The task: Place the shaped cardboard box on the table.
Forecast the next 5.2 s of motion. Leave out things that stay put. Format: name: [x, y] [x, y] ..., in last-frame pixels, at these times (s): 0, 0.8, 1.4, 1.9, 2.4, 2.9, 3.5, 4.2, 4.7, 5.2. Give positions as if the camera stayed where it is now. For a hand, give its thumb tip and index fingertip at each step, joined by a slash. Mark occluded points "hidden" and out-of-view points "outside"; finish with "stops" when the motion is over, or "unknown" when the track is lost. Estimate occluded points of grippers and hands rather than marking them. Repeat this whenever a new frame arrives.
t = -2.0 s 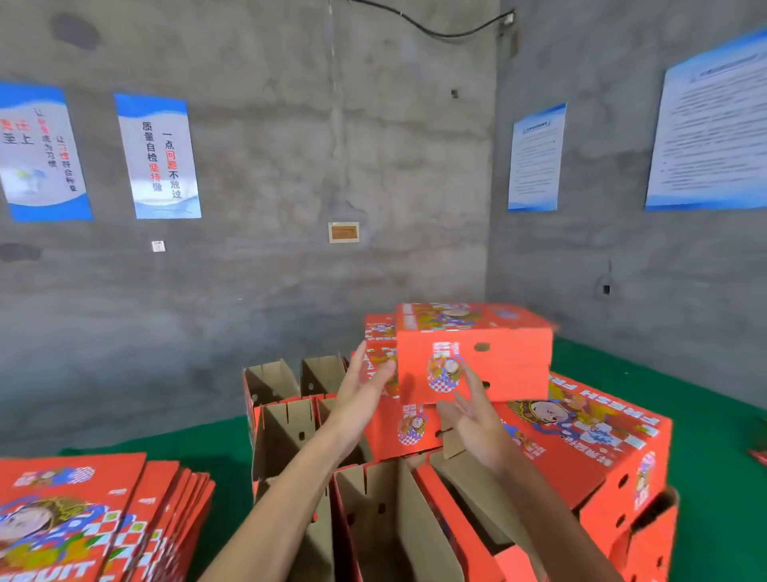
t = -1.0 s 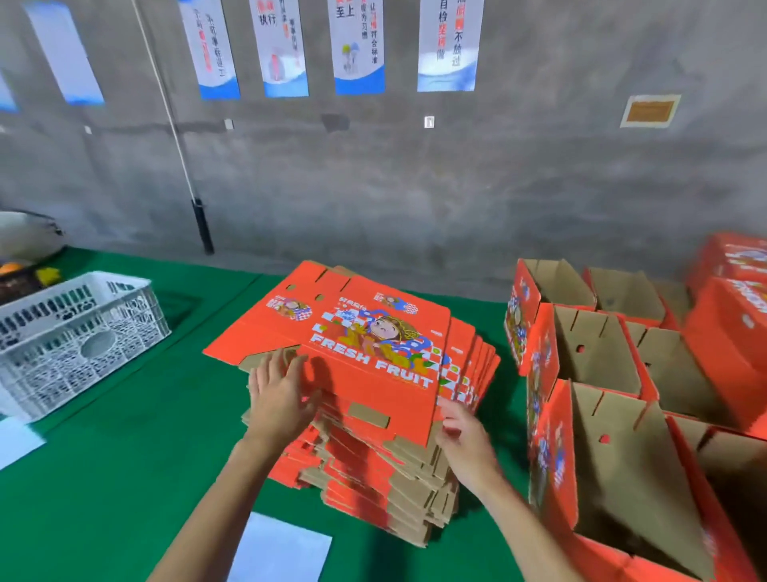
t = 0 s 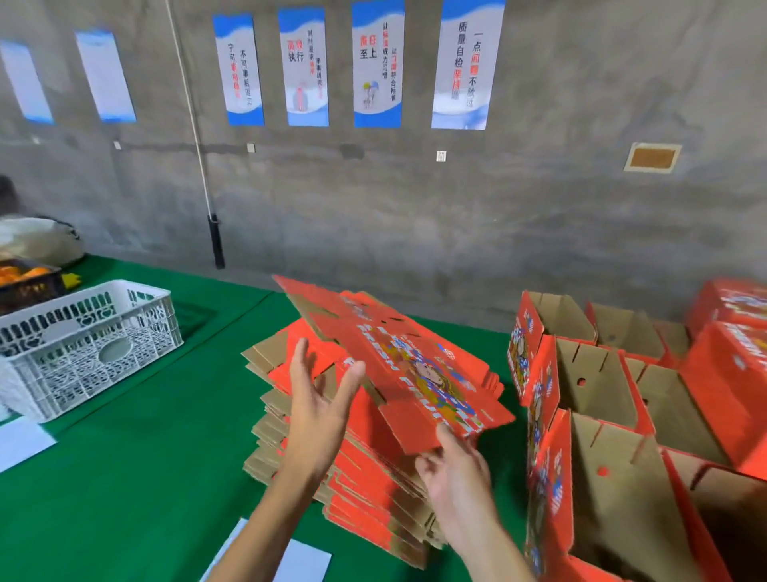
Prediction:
red fruit cardboard box: [395, 362] [403, 449] [366, 542] outside outside outside outside outside outside [363, 478]
left hand: [362, 364]/[313, 337] [280, 360]/[285, 369] [286, 443]/[284, 395] [350, 502]/[344, 458] [388, 542]/[392, 486] [404, 575]/[415, 542] [398, 560]/[397, 547] [418, 579]/[415, 531] [366, 544]/[377, 506] [223, 457]/[244, 441]
right hand: [431, 429]/[432, 428] [512, 411]/[538, 395] [507, 473]/[526, 454] [578, 565]/[559, 542] outside/[551, 533] [528, 573]/[533, 561] outside [567, 548]/[554, 563] outside [504, 531]/[480, 509]

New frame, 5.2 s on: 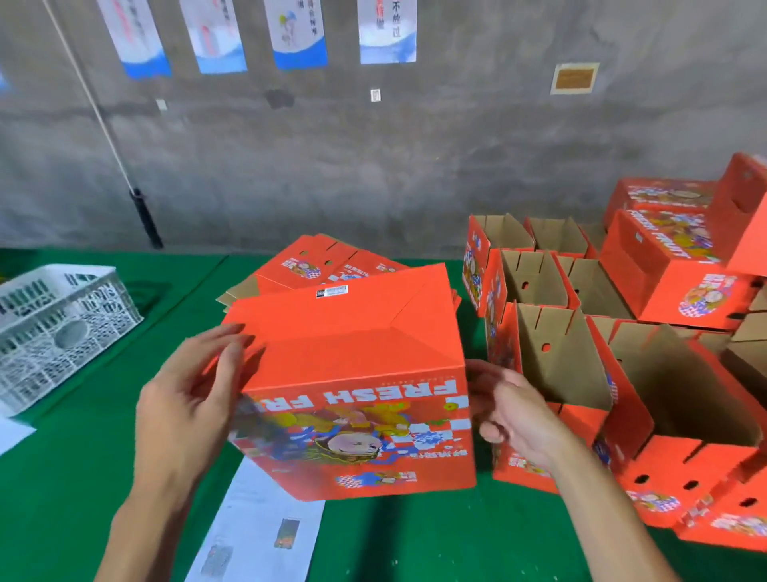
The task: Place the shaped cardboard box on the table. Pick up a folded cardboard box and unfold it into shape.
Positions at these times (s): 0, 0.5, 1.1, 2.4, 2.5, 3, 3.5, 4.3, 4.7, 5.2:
red fruit cardboard box: [354, 384] [473, 254] outside [643, 289] stops
red fruit cardboard box: [321, 264] [321, 264] [321, 264] [321, 264] [321, 264] [279, 255] [280, 224] [311, 188] [292, 182] [294, 181]
left hand: [236, 348]/[250, 341] [369, 254]/[390, 242] outside/[755, 289] [379, 326]/[370, 311] [337, 331]/[329, 313] [294, 316]/[273, 304] [263, 259]/[257, 265] [226, 140]/[215, 134] [209, 147]/[218, 127] [245, 164]/[251, 138]
right hand: [471, 381]/[452, 371] [507, 313]/[515, 267] [757, 394]/outside [440, 351]/[453, 330] [414, 362]/[425, 339] [401, 349]/[409, 358] [421, 297]/[424, 272] [495, 213]/[500, 213] [468, 224]/[459, 212] [466, 217]/[454, 204]

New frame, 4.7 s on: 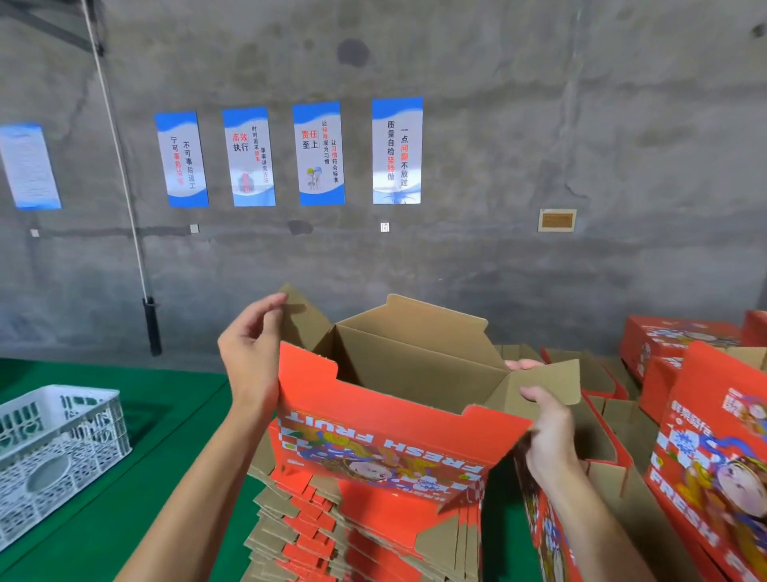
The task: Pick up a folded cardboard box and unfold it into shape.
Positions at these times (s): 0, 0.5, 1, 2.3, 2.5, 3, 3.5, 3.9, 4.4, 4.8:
red fruit cardboard box: [401, 402] [405, 406] [392, 414] [383, 432] [384, 430] [385, 429] [387, 410] [368, 401] [425, 326] [474, 337]
left hand: [272, 311]/[285, 296] [309, 333]/[313, 304] [318, 347]/[307, 294] [344, 355]/[356, 345] [350, 354]/[362, 355] [350, 358]/[353, 362] [344, 340]/[356, 329] [316, 340]/[335, 324] [354, 299]/[367, 285] [408, 316]/[412, 296]
right hand: [522, 388]/[513, 377] [518, 379]/[506, 366] [458, 375]/[493, 324] [400, 387]/[414, 369] [403, 386]/[415, 370] [406, 382]/[416, 343] [496, 367]/[488, 376] [457, 450]/[457, 430] [512, 393]/[510, 361] [561, 374]/[559, 332]

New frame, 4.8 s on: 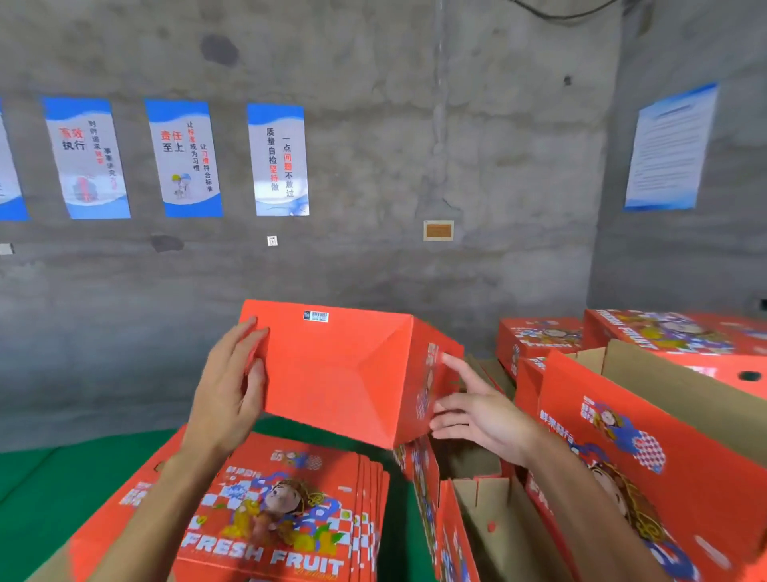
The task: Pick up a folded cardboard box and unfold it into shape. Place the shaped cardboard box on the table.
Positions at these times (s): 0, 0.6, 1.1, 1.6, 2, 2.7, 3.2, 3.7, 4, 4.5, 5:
red fruit cardboard box: [348, 372] [475, 318] [510, 363] [502, 387] stops
red fruit cardboard box: [246, 510] [246, 510] [246, 510] [246, 510] [249, 514] [254, 519] [262, 479] [263, 438] [278, 442] [268, 494] [268, 490]
left hand: [258, 362]/[265, 333] [441, 343]/[471, 338] [478, 379]/[515, 391] [359, 435]/[365, 433] [180, 552]/[137, 532] outside/[125, 558] outside/[106, 564] [49, 442]/[61, 441] [11, 414]/[27, 351] [149, 414]/[104, 384] [205, 417]/[177, 377]
right hand: [438, 405]/[433, 357] [471, 401]/[475, 386] [500, 410]/[508, 401] [392, 454]/[400, 434] outside outside [341, 563]/[355, 503] [362, 439]/[357, 428] [398, 387]/[396, 366] [391, 380]/[375, 400] [393, 383]/[354, 382]

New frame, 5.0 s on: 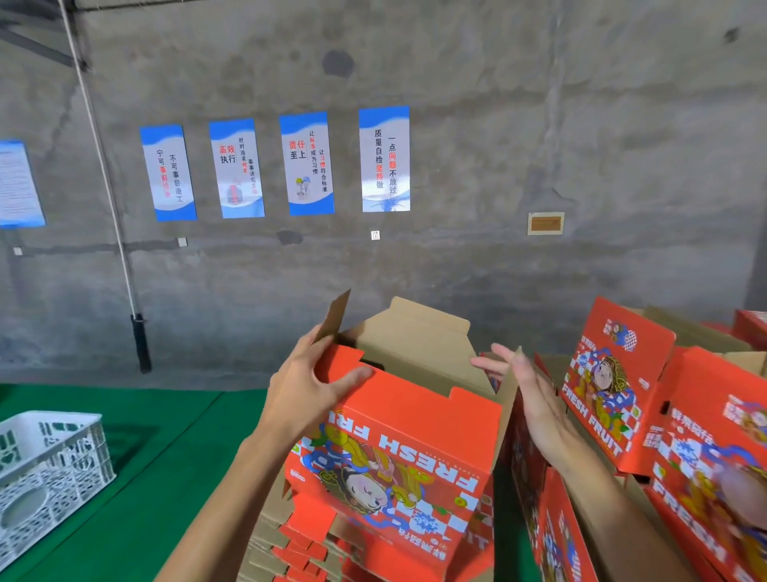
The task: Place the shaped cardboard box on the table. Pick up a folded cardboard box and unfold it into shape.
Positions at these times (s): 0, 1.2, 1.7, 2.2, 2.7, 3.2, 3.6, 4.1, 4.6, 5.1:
red fruit cardboard box: [395, 438] [391, 453] [375, 429] [358, 423] [586, 249] outside outside outside hidden hidden
red fruit cardboard box: [383, 552] [383, 552] [383, 552] [383, 552] [383, 552] [383, 552] [383, 552] [383, 552] [382, 474] [390, 480]
left hand: [368, 364]/[343, 335] [358, 356]/[364, 361] [343, 354]/[353, 351] [309, 351]/[327, 345] [532, 321]/[522, 284] outside outside [424, 418]/[414, 399] [352, 529]/[320, 459] [341, 492]/[325, 492]
right hand: [518, 355]/[478, 354] [412, 410]/[425, 387] [474, 434]/[465, 444] [461, 471]/[442, 453] [632, 374]/[581, 315] outside outside [478, 458]/[482, 422] [433, 529]/[440, 502] [479, 569]/[482, 566]

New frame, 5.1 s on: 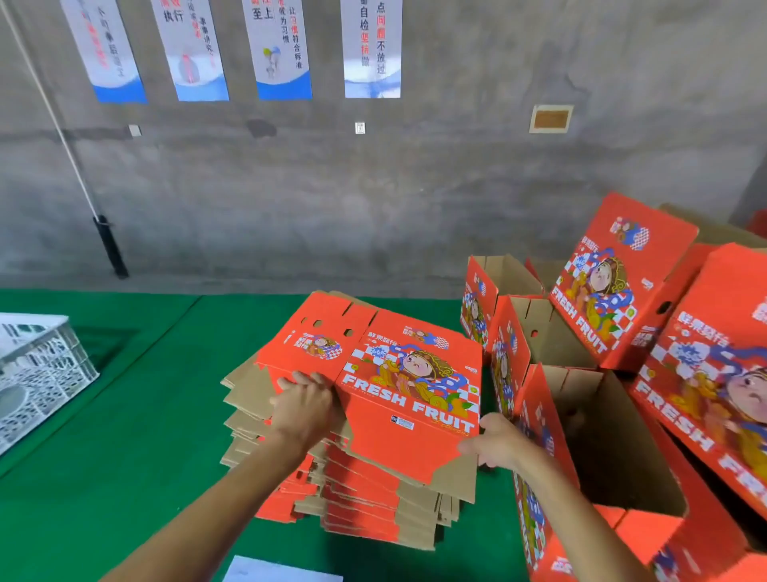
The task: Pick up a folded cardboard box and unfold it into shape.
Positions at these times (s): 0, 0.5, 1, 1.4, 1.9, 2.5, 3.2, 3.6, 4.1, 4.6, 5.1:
red fruit cardboard box: [378, 378] [395, 349] [383, 334] [392, 342] [377, 352] [380, 357] [376, 358] [374, 349] [372, 287] outside outside
left hand: [325, 388]/[309, 388] [303, 321]/[295, 342] [223, 226]/[203, 219] [214, 209]/[247, 195] [301, 262]/[252, 206] [317, 241]/[341, 239] [321, 250]/[338, 259] [316, 254]/[331, 246] [274, 234]/[284, 218] [616, 199]/[569, 121] outside
right hand: [460, 451]/[462, 449] [499, 367]/[486, 366] [553, 257]/[553, 259] [526, 279]/[529, 262] [481, 275]/[499, 245] [442, 295]/[449, 244] [491, 254]/[481, 257] [462, 363]/[464, 373] [468, 340]/[461, 307] [636, 191]/[636, 161] outside

